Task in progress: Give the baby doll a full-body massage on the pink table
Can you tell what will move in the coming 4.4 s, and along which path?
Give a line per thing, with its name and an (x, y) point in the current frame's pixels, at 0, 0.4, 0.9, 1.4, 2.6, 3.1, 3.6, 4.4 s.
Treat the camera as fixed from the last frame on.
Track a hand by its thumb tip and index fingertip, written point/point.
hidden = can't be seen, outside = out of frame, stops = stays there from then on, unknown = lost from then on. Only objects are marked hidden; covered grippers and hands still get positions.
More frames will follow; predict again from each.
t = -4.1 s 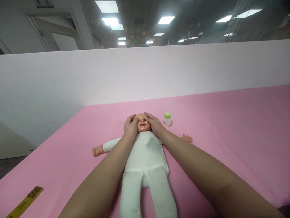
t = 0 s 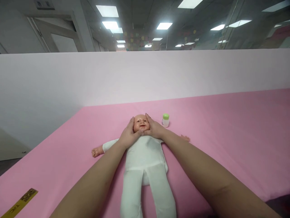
left hand: (142, 130)/(133, 117) (137, 125)/(129, 118) (136, 126)/(130, 118) unknown
right hand: (142, 134)/(147, 113) (143, 124)/(144, 114) (143, 124)/(144, 115) (140, 128)/(141, 118) (140, 130)/(138, 122) (142, 127)/(141, 122) (139, 127)/(142, 116) (142, 125)/(144, 115)

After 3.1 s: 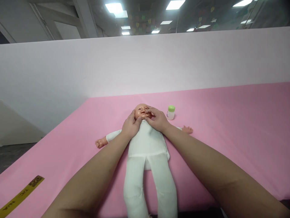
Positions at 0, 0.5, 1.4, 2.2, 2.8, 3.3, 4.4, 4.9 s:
right hand: (146, 118)/(145, 113) (143, 118)/(146, 107) (146, 116)/(148, 106) (148, 112)/(148, 106) (145, 117)/(146, 109) (149, 112)/(146, 109) (148, 111)/(146, 109) (144, 117)/(146, 110)

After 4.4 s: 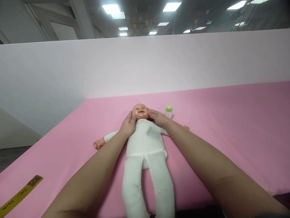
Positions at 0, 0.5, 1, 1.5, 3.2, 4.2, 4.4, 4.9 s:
left hand: (135, 113)/(133, 111) (142, 117)/(137, 112) (135, 113)/(134, 111) (140, 116)/(135, 113) unknown
right hand: (146, 111)/(144, 110) (142, 117)/(144, 110) (145, 113)/(144, 110) (146, 115)/(146, 113) (168, 117)/(167, 105) (151, 127)/(151, 111) (135, 150)/(129, 128) (138, 161)/(134, 140)

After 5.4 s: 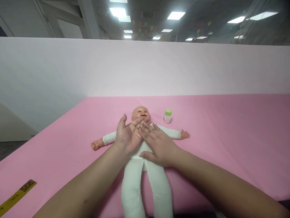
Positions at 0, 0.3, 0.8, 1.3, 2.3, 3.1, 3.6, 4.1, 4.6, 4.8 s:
left hand: (128, 114)/(146, 117) (132, 115)/(149, 118) (127, 113)/(143, 116) (141, 117)/(152, 120) (136, 127)/(139, 125) (155, 162)/(166, 159) (148, 139)/(151, 130) (133, 128)/(135, 126) (135, 129)/(138, 128) (136, 130)/(139, 127)
right hand: (138, 157)/(139, 130) (135, 176)/(134, 135) (135, 171)/(136, 136) (139, 155)/(139, 127) (146, 157)/(139, 141) (153, 133)/(150, 127) (154, 133)/(151, 129) (156, 175)/(144, 164) (148, 151)/(144, 130) (150, 141)/(149, 125)

